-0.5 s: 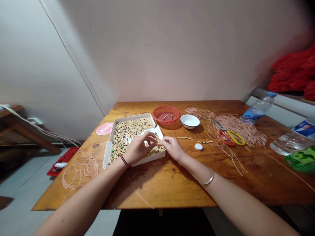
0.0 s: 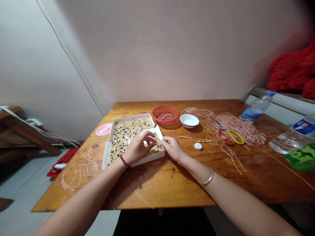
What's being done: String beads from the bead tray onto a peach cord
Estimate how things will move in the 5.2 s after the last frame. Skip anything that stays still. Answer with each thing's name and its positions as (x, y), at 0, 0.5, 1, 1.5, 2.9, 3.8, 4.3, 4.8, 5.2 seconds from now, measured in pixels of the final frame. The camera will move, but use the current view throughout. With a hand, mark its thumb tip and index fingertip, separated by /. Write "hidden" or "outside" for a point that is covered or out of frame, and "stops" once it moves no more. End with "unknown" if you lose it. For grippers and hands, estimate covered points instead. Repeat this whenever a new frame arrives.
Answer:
left hand: (156, 144)/(154, 139) (156, 144)/(155, 142) (157, 145)/(156, 145) (153, 147)/(151, 143) (155, 145)/(154, 145) (157, 148)/(155, 148) stops
right hand: (161, 142)/(160, 147) (160, 143)/(160, 147) (158, 142)/(158, 147) (159, 141)/(162, 144) (162, 141)/(165, 143) (161, 140)/(167, 143) (162, 140)/(167, 144) (159, 142)/(164, 146) (155, 145)/(156, 148)

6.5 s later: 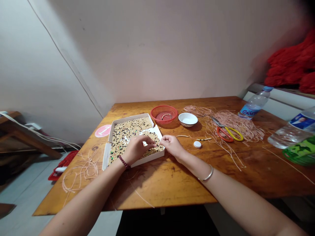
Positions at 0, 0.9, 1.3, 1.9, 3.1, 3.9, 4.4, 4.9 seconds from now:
peach cord being strung with beads: (159, 142) (160, 142) (159, 142) (158, 143) (157, 144) (154, 145) (153, 145) (156, 142)
right hand: (159, 142)/(161, 145) (161, 141)/(163, 144) (161, 142)/(163, 145) (158, 144)/(161, 146) (157, 144)/(161, 146) (154, 145)/(156, 148) (153, 145)/(155, 149) (155, 140)/(156, 148)

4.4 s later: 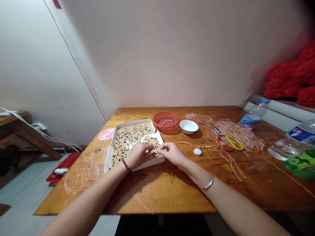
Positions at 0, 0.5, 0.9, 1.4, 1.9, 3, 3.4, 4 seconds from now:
peach cord being strung with beads: (156, 150) (158, 147) (158, 148) (157, 146) (159, 145) (159, 139) (158, 138) (155, 140)
left hand: (157, 151)/(153, 155) (158, 151)/(152, 153) (158, 151)/(153, 151) (159, 153)/(154, 151) (157, 149)/(158, 147) (153, 141)/(153, 141) (150, 138)/(150, 138) (157, 146)/(155, 145)
right hand: (155, 150)/(157, 154) (157, 145)/(158, 153) (157, 147)/(161, 153) (158, 146)/(162, 153) (160, 143)/(161, 151) (167, 135)/(165, 141) (167, 138)/(165, 141) (164, 141)/(155, 139)

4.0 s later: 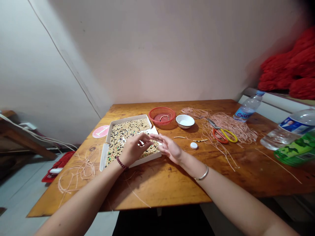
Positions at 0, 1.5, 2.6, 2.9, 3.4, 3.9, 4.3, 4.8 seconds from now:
left hand: (152, 143)/(150, 141) (152, 145)/(147, 146) (149, 141)/(148, 141) (149, 140)/(148, 140) (147, 136)/(146, 134) (144, 132)/(144, 133) stops
right hand: (160, 137)/(151, 135) (159, 135)/(148, 138) (155, 137)/(154, 141) (152, 142)/(151, 144) (156, 139)/(157, 140) (155, 140)/(153, 142) (154, 143)/(154, 144) (154, 143)/(152, 145)

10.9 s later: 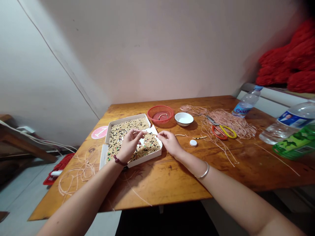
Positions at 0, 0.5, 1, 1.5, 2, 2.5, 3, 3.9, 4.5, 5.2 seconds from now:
peach cord being strung with beads: (151, 133) (151, 133) (150, 134) (151, 134) (150, 133) (150, 134) (149, 137) (156, 140) (156, 147) (153, 141)
left hand: (145, 132)/(142, 134) (147, 133)/(145, 134) (143, 131)/(139, 133) (147, 135)/(146, 134) (141, 131)/(138, 133) (144, 133)/(142, 134) (149, 136)/(147, 138) (152, 145)/(148, 149) (154, 149)/(152, 151) (150, 140)/(152, 142)
right hand: (158, 135)/(157, 138) (157, 136)/(157, 139) (157, 136)/(157, 138) (156, 136)/(156, 139) (157, 136)/(157, 138) (160, 131)/(155, 138) (152, 140)/(151, 141) (159, 138)/(155, 141) (156, 143)/(154, 149) (156, 138)/(153, 142)

